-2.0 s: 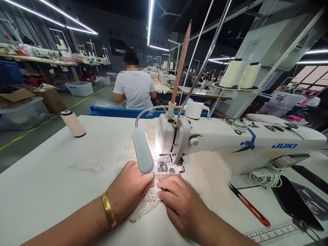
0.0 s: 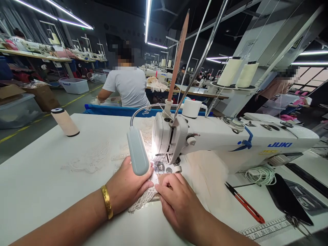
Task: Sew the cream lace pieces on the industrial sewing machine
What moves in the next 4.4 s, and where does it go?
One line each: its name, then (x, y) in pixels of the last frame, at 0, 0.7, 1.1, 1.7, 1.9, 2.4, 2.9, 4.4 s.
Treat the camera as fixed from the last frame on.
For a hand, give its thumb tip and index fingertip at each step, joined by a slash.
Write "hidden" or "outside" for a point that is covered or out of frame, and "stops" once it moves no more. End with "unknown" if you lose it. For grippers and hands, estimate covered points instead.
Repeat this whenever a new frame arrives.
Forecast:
cream lace piece: (145, 194) (145, 190) (146, 190) (150, 181) (151, 179) (151, 177) (151, 175) (138, 175)
left hand: (157, 180)/(161, 171) (156, 181)/(162, 172) (155, 180)/(159, 176) (155, 178)/(155, 189) (154, 179)/(157, 188) (156, 179)/(154, 194) (155, 178)/(153, 192) (144, 170)/(148, 168)
right hand: (175, 195)/(164, 197) (173, 195)/(162, 192) (174, 195)/(162, 194) (173, 195)/(163, 192) (173, 194)/(161, 194) (172, 193)/(160, 191) (172, 189)/(161, 187) (175, 185)/(169, 178)

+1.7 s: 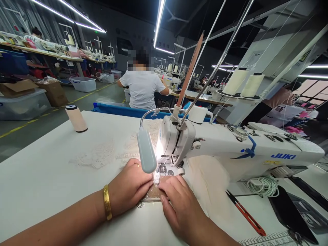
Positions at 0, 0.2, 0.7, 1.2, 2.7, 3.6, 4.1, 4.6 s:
cream lace piece: (153, 180) (154, 179) (154, 176) (154, 174) (141, 173) hidden hidden hidden
cream lace piece: (93, 159) (93, 159) (93, 159) (93, 159) (93, 159) (117, 173) (154, 215) (151, 212)
left hand: (158, 178)/(157, 188) (157, 179)/(159, 188) (159, 178)/(157, 193) (158, 177)/(155, 191) (147, 169)/(151, 168) (114, 169)/(111, 174) (169, 186)/(160, 193) unknown
right hand: (174, 196)/(165, 192) (174, 195)/(162, 194) (173, 194)/(162, 191) (173, 191)/(163, 187) (177, 187)/(171, 179) (172, 191)/(165, 187) (164, 197)/(168, 194) (166, 195)/(169, 193)

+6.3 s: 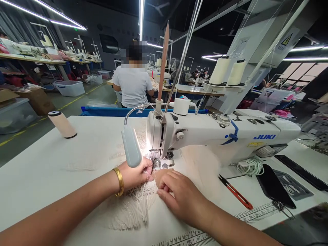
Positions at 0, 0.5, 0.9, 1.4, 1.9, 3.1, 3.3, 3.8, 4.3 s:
cream lace piece: (131, 204) (130, 196) (136, 192) (139, 195) (140, 195) (145, 189) (145, 187) (146, 185) (149, 178)
right hand: (169, 193)/(171, 196) (173, 192)/(167, 200) (173, 193)/(167, 201) (174, 192)/(166, 200) (173, 192)/(159, 195) (171, 188)/(162, 192) (171, 188)/(160, 187) (171, 188)/(160, 187) (170, 188)/(158, 183)

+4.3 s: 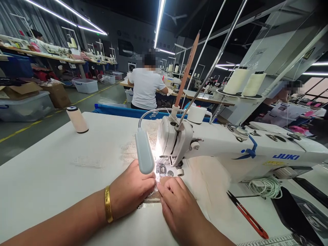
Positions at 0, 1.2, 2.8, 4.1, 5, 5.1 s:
cream lace piece: (155, 182) (155, 179) (154, 175) hidden hidden hidden
cream lace piece: (90, 161) (90, 161) (90, 161) (90, 161) (139, 216) (140, 216)
right hand: (174, 196)/(163, 189) (174, 196)/(162, 191) (174, 189)/(166, 190) (174, 190)/(169, 184) (177, 189)/(170, 191) (177, 189)/(169, 191)

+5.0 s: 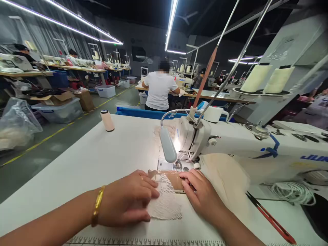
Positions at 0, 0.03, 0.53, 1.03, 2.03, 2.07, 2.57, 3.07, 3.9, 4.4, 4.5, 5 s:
cream lace piece: (164, 200) (164, 200) (160, 202) (161, 196) (169, 199) (170, 199) (169, 201) (143, 208) (160, 190) (165, 191) (165, 192) (167, 193)
left hand: (156, 209)/(155, 212) (157, 206)/(155, 210) (158, 187)/(161, 187) (166, 180)/(163, 189) (187, 179)/(180, 189) (186, 179)/(179, 189) (186, 179)/(179, 188) (174, 186)/(163, 191) unknown
right hand: (194, 182)/(188, 183) (194, 182)/(188, 184) (185, 204)/(178, 205) (184, 206)/(181, 211) (186, 192)/(188, 188) (186, 192)/(188, 188) (187, 187)/(193, 188) (177, 210)/(183, 214) (196, 192)/(185, 192) (196, 193)/(182, 189) (196, 193)/(182, 189) (196, 192)/(181, 186)

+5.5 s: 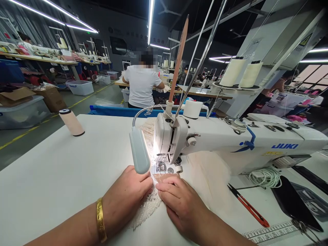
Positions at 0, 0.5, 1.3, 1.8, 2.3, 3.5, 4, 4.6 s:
cream lace piece: (147, 204) (147, 203) (150, 191) (152, 188) (155, 182) (155, 177) (154, 175) (154, 173)
left hand: (152, 182)/(152, 196) (157, 186)/(155, 192) (158, 180)/(163, 171) (158, 180)/(164, 172) (158, 184)/(156, 191) (157, 178)/(158, 190) (159, 178)/(165, 186) (159, 177)/(164, 184)
right hand: (177, 198)/(161, 196) (179, 198)/(162, 197) (178, 194)/(164, 190) (176, 195)/(163, 191) (177, 195)/(162, 186) (174, 192)/(166, 194) (174, 189)/(164, 186) (174, 186)/(164, 181)

